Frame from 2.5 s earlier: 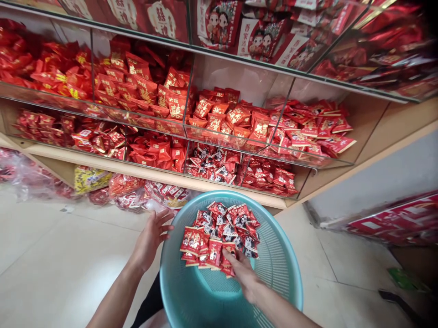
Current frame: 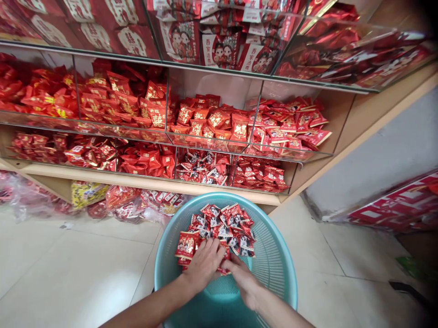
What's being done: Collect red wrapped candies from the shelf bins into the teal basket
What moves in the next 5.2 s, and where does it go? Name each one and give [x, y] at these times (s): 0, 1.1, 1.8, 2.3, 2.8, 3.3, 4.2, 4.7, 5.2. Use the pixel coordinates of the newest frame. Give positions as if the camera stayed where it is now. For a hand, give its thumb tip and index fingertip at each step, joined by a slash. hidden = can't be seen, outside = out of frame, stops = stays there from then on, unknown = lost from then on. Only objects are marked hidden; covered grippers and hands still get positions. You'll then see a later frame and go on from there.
red wrapped candy: hidden hidden hidden hidden hidden [319, 123] [225, 211] [219, 225] [218, 228]
left hand: [221, 268]/[223, 254] [193, 225]/[191, 219] [184, 221]/[181, 211] unknown

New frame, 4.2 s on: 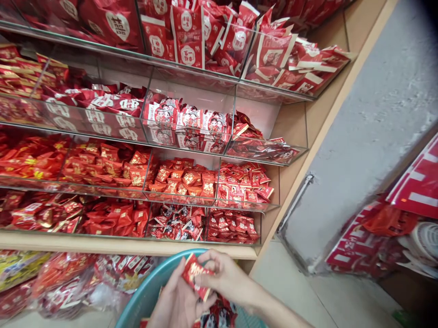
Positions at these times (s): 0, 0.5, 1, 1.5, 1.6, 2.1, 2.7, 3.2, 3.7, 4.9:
red wrapped candy: [196, 276] [192, 297] [191, 302] [189, 304] [189, 301] [186, 294] [179, 288] hidden hidden hidden
red wrapped candy: hidden hidden hidden [236, 194] [239, 189] [221, 272] [189, 289] [194, 290] [196, 297] [191, 299]
left hand: [190, 261]/[205, 258] [191, 273]/[198, 271] [191, 276]/[199, 275] [189, 278]/[197, 278] [188, 277]/[196, 276] [181, 273]/[191, 273] [182, 273]/[201, 267] [189, 277]/[199, 266] [195, 281]/[199, 276] [192, 281]/[196, 276]
right hand: [194, 279]/[197, 265] [238, 195]/[234, 194] [233, 197]/[233, 195] [234, 192]/[239, 192] [239, 186]/[243, 185] [219, 257]/[215, 259] [187, 301]/[182, 272] [192, 301]/[193, 270] [241, 219]/[242, 205] [249, 192]/[259, 191]

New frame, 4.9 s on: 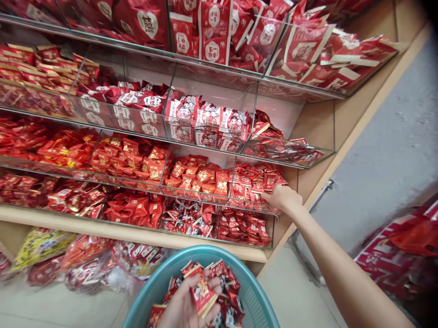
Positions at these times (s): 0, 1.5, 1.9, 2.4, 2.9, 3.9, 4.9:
red wrapped candy: [202, 292] [203, 291] [202, 290] [198, 277] [195, 285] hidden hidden
red wrapped candy: hidden [278, 198] [276, 197] [236, 237] [208, 272] [197, 285] [195, 287]
left hand: [203, 275]/[206, 270] [204, 276]/[207, 270] [204, 276]/[207, 270] [198, 266]/[204, 260] [199, 269]/[211, 266] [199, 270]/[203, 269] [198, 271]/[201, 271]
right hand: [264, 193]/[273, 192] [278, 190]/[282, 201] [280, 193]/[277, 200] [244, 231]/[236, 238] [214, 268]/[208, 272] [235, 235]/[236, 235] [276, 192]/[277, 198]

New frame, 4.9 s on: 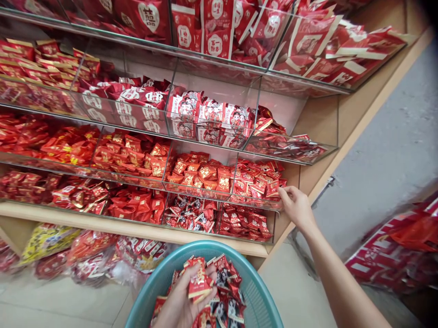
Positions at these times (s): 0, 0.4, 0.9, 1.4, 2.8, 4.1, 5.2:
red wrapped candy: [274, 190] [272, 205] [213, 265] [215, 271] [199, 285] [195, 278] [196, 283]
red wrapped candy: hidden hidden hidden hidden hidden [260, 188] [213, 270]
left hand: [201, 264]/[203, 265] [200, 265]/[204, 266] [197, 266]/[201, 267] [197, 267]/[202, 265] [201, 273]/[205, 271] [198, 267]/[202, 266] [199, 271]/[203, 267]
right hand: [278, 188]/[278, 194] [281, 204]/[284, 214] [232, 252]/[230, 256] [215, 257]/[215, 262] [202, 258]/[201, 265] [262, 189]/[254, 182] [219, 254]/[212, 259]

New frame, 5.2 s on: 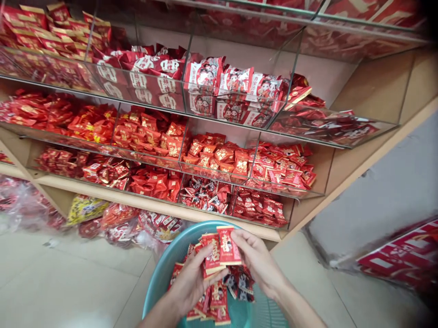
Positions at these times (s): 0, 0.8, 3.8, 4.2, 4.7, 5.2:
red wrapped candy: [229, 246] [234, 282] [213, 275] [216, 274] [220, 270] [227, 267]
left hand: [213, 245]/[217, 242] [231, 270]/[237, 268] [180, 275]/[185, 273] [211, 307]/[217, 268] [208, 297]/[213, 268] [204, 299]/[213, 272]
right hand: [234, 232]/[227, 236] [236, 272]/[230, 260] [204, 283]/[208, 270] [208, 283]/[210, 267] [210, 274]/[216, 263] [218, 269]/[223, 260]

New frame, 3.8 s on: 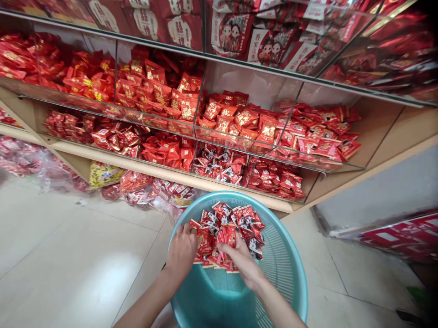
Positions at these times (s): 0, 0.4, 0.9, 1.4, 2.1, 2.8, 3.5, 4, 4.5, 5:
red wrapped candy: [227, 237] [231, 237] [234, 233] [241, 232] [239, 235] [242, 235] [241, 235] [235, 236] [236, 241] [228, 245]
left hand: [196, 235]/[199, 234] [226, 262]/[232, 232] [223, 254]/[227, 231] [218, 254]/[226, 234] [215, 256]/[220, 230] [224, 256]/[230, 225] [227, 258]/[231, 223] [219, 252]/[227, 222] [197, 246]/[208, 220] [194, 249]/[210, 224]
right hand: [219, 243]/[222, 233] [223, 243]/[224, 230] [225, 237]/[230, 228] [233, 233]/[236, 225] [230, 236]/[233, 228] [232, 237]/[236, 229] [231, 237]/[235, 230] [226, 241]/[229, 230] [229, 246]/[235, 235] [221, 248]/[235, 233]

